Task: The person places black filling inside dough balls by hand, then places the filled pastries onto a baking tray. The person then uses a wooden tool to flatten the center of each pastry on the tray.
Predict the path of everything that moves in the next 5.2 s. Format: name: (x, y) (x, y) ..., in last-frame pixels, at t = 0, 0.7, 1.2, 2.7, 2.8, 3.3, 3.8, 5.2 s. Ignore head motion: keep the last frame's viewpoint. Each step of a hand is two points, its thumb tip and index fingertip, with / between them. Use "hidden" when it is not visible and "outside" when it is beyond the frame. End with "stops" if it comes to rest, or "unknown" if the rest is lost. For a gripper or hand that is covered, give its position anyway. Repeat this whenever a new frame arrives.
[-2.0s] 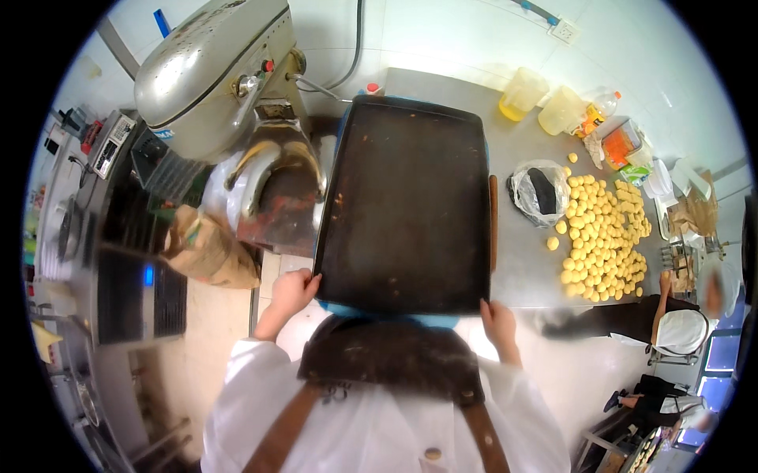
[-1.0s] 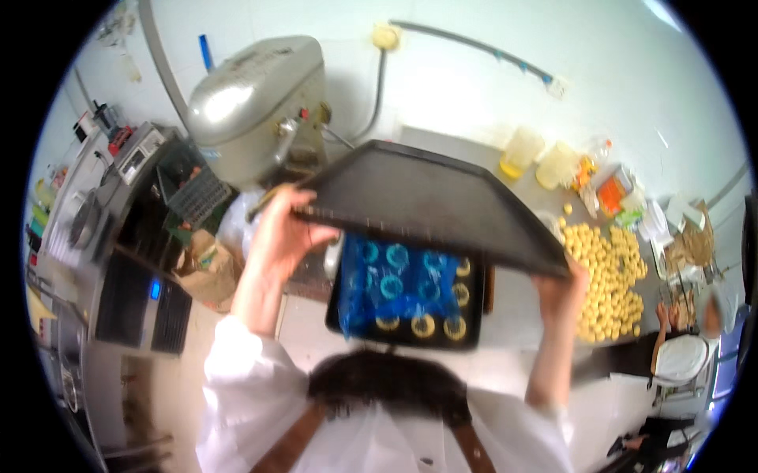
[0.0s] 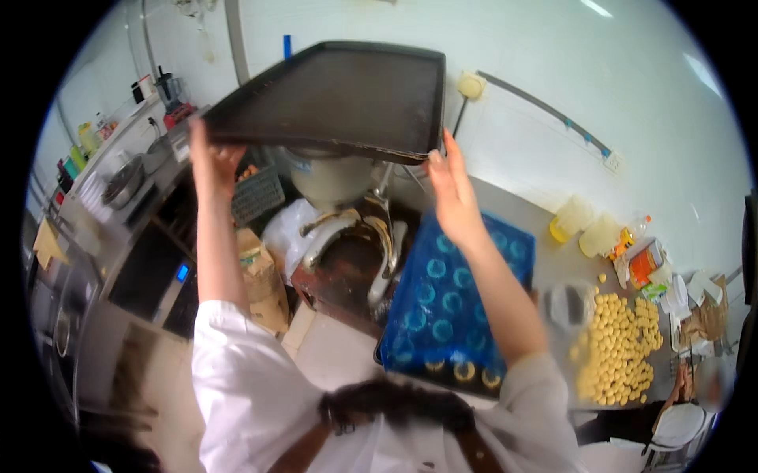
empty dark baking tray: (343, 101) (324, 112) stops
blue plastic bag: (459, 296) (490, 272) (582, 208) (553, 210) stops
wooden rolling pin: (524, 330) (524, 330) (524, 330) (551, 315) (545, 312) (575, 272) (541, 234) (515, 203)
left hand: (200, 123)/(215, 121) (472, 316)/(452, 317) (401, 346)/(400, 341) (480, 312)/(479, 312) (470, 311)/(470, 311) (314, 316)/(315, 315) (297, 368)/(282, 364) (302, 416)/(287, 415)
right hand: (425, 163)/(439, 132) (465, 342)/(495, 299) (592, 230)/(605, 222) (520, 317)/(528, 300) (509, 314)/(514, 303) (554, 263)/(559, 259) (527, 238)/(534, 236) (496, 214)/(503, 207)

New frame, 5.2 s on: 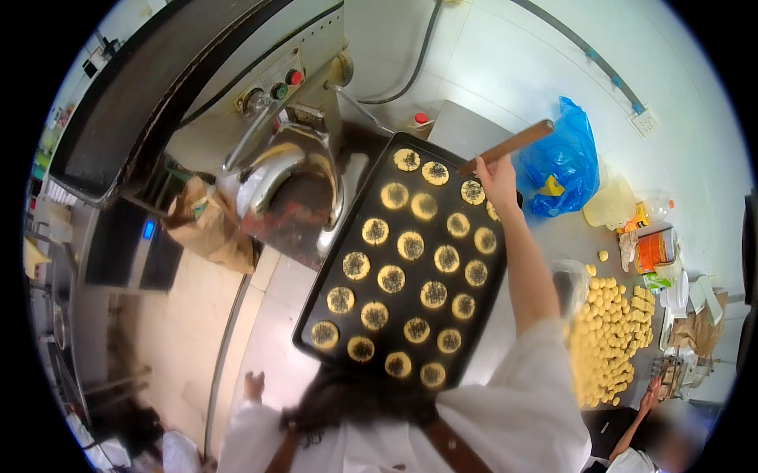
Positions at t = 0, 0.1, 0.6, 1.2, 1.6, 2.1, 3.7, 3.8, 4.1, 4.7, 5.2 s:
wooden rolling pin: (507, 147) (486, 140) (462, 130) (428, 118) (432, 153) (454, 162) (535, 224) (533, 224) (524, 217) (517, 253) (495, 241)
left hand: (262, 371)/(249, 369) (263, 369)/(252, 368) (268, 386)/(260, 388) (268, 395)/(263, 397) (272, 393)/(264, 391) (268, 383)/(269, 384) (269, 372)/(267, 380) (268, 371)/(267, 379) (267, 367)/(266, 374) (272, 367)/(268, 371) (272, 373)/(271, 383)
right hand: (475, 160)/(487, 151) (463, 156)/(476, 146) (444, 149)/(457, 143) (414, 139)/(425, 124) (409, 176)/(420, 163) (426, 178)/(437, 168) (506, 230)/(519, 222) (505, 231)/(518, 223) (498, 230)/(513, 220) (489, 265)/(501, 258) (462, 254)/(472, 246)

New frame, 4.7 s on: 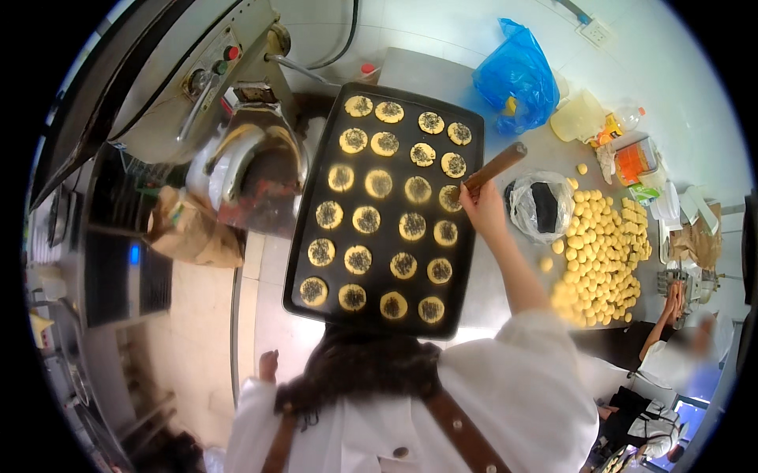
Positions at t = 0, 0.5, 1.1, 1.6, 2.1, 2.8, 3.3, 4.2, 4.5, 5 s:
wooden rolling pin: (489, 171) (463, 161) (417, 147) (385, 131) (386, 139) (410, 166) (424, 189) (503, 217) (496, 216) (504, 271)
left hand: (279, 349)/(277, 354) (281, 354)/(282, 364) (283, 357)/(285, 367) (286, 364)/(287, 370) (291, 368)/(289, 369) (288, 363)/(291, 368) (279, 356)/(283, 361) (275, 342)/(275, 352) (271, 338)/(274, 344) (275, 333)/(275, 339)
right hand: (463, 189)/(474, 180) (432, 181)/(441, 172) (392, 171)/(401, 156) (358, 160)/(368, 144) (347, 170)/(356, 157) (375, 194)/(384, 181) (389, 209)/(399, 196) (466, 225)/(478, 216) (461, 228)/(475, 219) (463, 274)/(472, 265)

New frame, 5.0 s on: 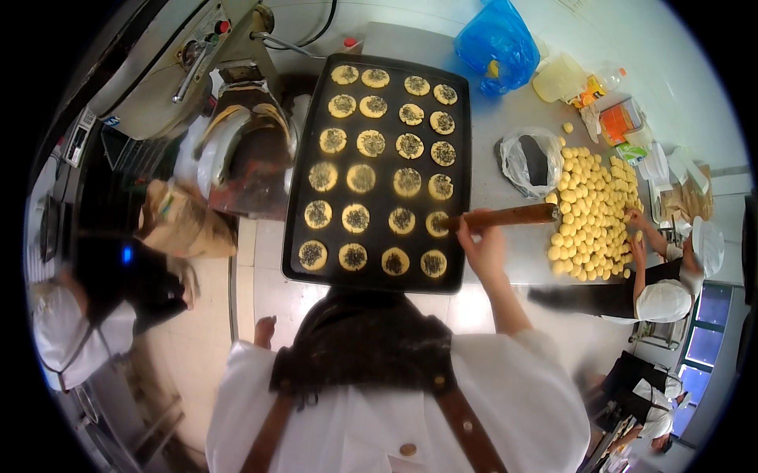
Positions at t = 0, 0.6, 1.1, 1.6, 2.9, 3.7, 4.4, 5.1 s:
wooden rolling pin: (500, 218) (468, 205) (438, 200) (371, 199) (318, 253) (429, 257) (490, 272) (531, 225)
left hand: (272, 317)/(272, 324) (268, 317)/(267, 323) (272, 326)/(271, 333) (269, 330)/(273, 336) (279, 338)/(279, 340) (279, 325)/(279, 332) (278, 317)/(276, 325) (269, 311)/(269, 317)
right hand: (459, 224)/(467, 215) (430, 215)/(439, 202) (404, 213)/(413, 201) (361, 217)/(366, 206) (324, 258)/(326, 246) (408, 255)/(415, 243) (455, 267)/(463, 257) (501, 247)/(510, 241)

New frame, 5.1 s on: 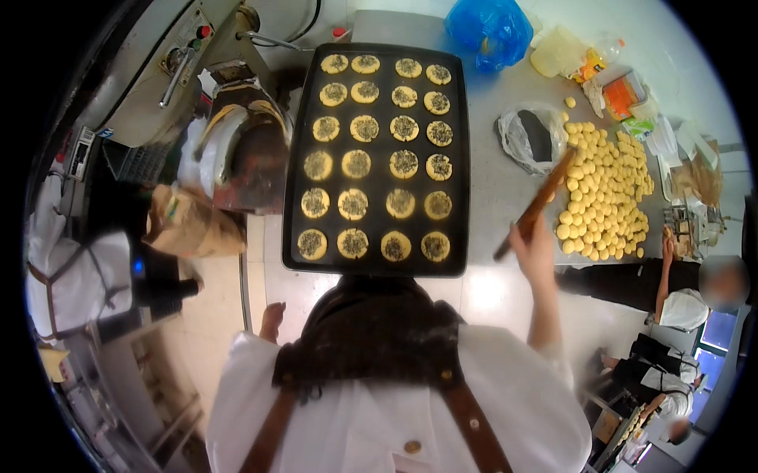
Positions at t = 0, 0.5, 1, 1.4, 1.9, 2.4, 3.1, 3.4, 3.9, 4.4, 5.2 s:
baking tray of sesame-topped pastries: (380, 150) (382, 151) (382, 151) (365, 168) (379, 189) (422, 431) outside outside outside outside hidden
wooden rolling pin: (537, 203) (493, 196) (487, 200) stops
left hand: (282, 300)/(282, 306) (284, 245)/(280, 257) (299, 245)/(291, 249) (307, 275)/(297, 280) (289, 115)/(314, 125) (442, 267)/(457, 285) outside outside outside (388, 343)/(383, 346) (466, 358)/(473, 374)
right hand: (510, 230)/(520, 224) (497, 205)/(509, 203) (443, 291)/(447, 289) (381, 274)/(367, 257) (373, 275)/(385, 263) (315, 455)/(334, 452) outside outside outside (367, 468)/(372, 464) (455, 390)/(471, 378)

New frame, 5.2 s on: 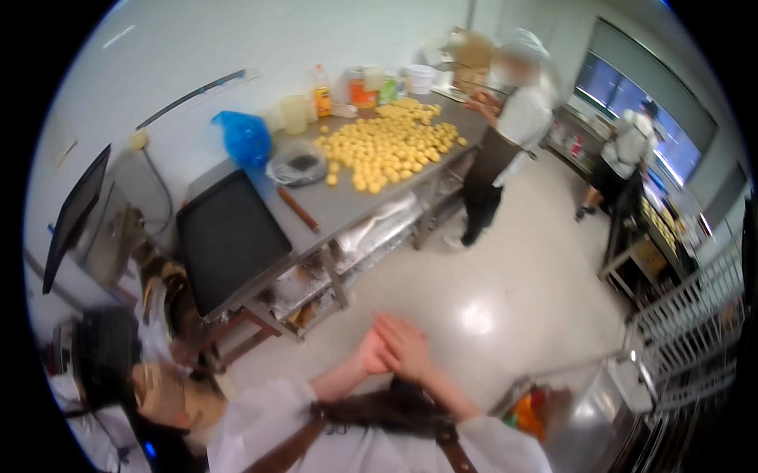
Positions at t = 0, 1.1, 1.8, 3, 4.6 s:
yellow dough ball: (332, 180) (332, 180) (332, 180) hidden (262, 201)
yellow dough ball: (334, 168) (334, 168) (334, 168) hidden (285, 175)
left hand: (387, 324)/(410, 330) (283, 188)/(264, 201) (277, 185)/(274, 196) (349, 203)/(343, 195) (268, 208)/(256, 199)
right hand: (385, 344)/(384, 322) (316, 163)/(322, 155) (313, 163)/(315, 169) (349, 188)/(337, 183) (296, 186)/(282, 178)

